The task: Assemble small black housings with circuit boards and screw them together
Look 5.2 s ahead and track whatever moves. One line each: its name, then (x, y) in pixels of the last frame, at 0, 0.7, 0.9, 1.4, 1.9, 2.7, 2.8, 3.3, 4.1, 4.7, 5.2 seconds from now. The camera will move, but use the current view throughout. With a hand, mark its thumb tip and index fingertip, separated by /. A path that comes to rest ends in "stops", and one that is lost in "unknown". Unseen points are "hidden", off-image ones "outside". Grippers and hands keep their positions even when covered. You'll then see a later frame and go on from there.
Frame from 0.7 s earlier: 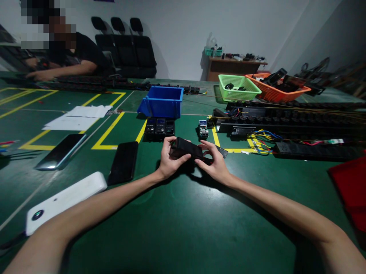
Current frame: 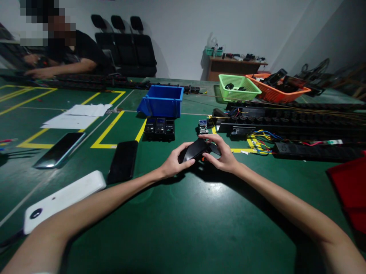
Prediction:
small black housing: (193, 151) (181, 148) (180, 148) (180, 147) (180, 148) stops
orange and black screwdriver: (204, 159) (208, 160) (210, 158) (215, 155) (209, 156) stops
left hand: (196, 163)/(196, 145) (190, 152)/(181, 136) (189, 150)/(179, 136) (188, 151)/(181, 133) (188, 152)/(183, 136) (187, 153)/(184, 138) stops
right hand: (204, 156)/(203, 138) (215, 164)/(214, 160) (215, 162)/(215, 158) (219, 162)/(217, 157) (214, 162)/(213, 158) (216, 159)/(213, 157) (216, 158)/(213, 158) (216, 159)/(213, 157) (218, 159)/(216, 156) (216, 160)/(214, 157) (219, 155)/(217, 154)

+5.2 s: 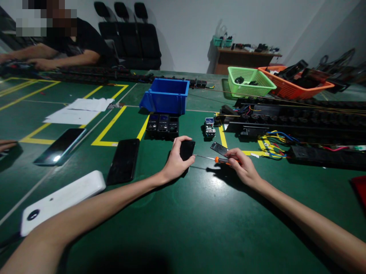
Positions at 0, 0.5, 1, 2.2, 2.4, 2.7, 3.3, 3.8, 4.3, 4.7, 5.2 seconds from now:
small black housing: (187, 151) (186, 150) (186, 150) (186, 151) (187, 151) (187, 151) (188, 152) (188, 152) (191, 154) (194, 158) (199, 166)
orange and black screwdriver: (218, 160) (219, 158) (219, 159) (219, 161) (219, 161) (219, 161) (219, 164) (221, 163) (216, 164) (214, 170) (222, 174)
left hand: (193, 156)/(191, 140) (193, 156)/(191, 140) (193, 156)/(191, 140) (193, 156)/(191, 140) (193, 157)/(191, 140) (193, 158)/(191, 140) (193, 159)/(193, 141) (193, 158)/(192, 140) (196, 159)/(194, 138) (200, 167)/(197, 142) (201, 184)/(203, 152)
right hand: (228, 159)/(225, 157) (228, 161)/(226, 156) (227, 162)/(224, 155) (226, 166)/(223, 161) (225, 167)/(223, 162) (227, 166)/(223, 160) (224, 168)/(221, 164) (225, 168)/(224, 164) (219, 167)/(218, 164) (213, 170)/(210, 159) (204, 176)/(204, 152)

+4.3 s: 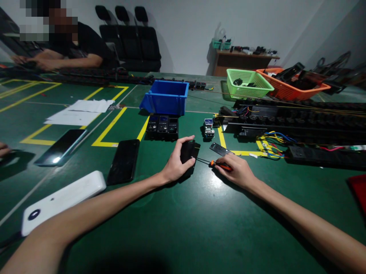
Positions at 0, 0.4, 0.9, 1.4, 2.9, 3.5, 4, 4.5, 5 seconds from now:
small black housing: (190, 154) (193, 158) (198, 166) (201, 162) (205, 172) (205, 171) (206, 172) (206, 172) (197, 158)
orange and black screwdriver: (215, 164) (212, 170) (220, 173) (220, 173) (220, 173) (220, 173) (220, 173) (220, 173) (216, 165)
left hand: (195, 159)/(193, 139) (199, 167)/(196, 142) (200, 183)/(201, 152) (201, 181)/(205, 149) (201, 185)/(208, 161) (201, 185)/(207, 161) (201, 184)/(208, 162) (203, 188)/(209, 159) (199, 171)/(201, 145)
right hand: (217, 167)/(217, 164) (212, 170)/(209, 159) (203, 176)/(203, 152) (205, 174)/(208, 156) (211, 184)/(213, 165) (212, 182)/(211, 161) (211, 184)/(211, 163) (212, 182)/(211, 160) (217, 166)/(213, 157)

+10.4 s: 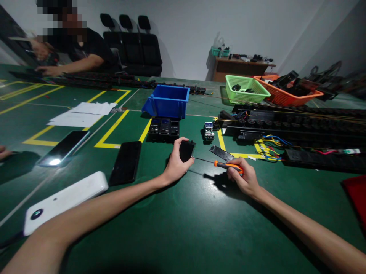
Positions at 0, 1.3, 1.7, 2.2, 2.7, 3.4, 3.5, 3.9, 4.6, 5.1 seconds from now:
right hand: (229, 169)/(228, 166) (224, 174)/(228, 169) stops

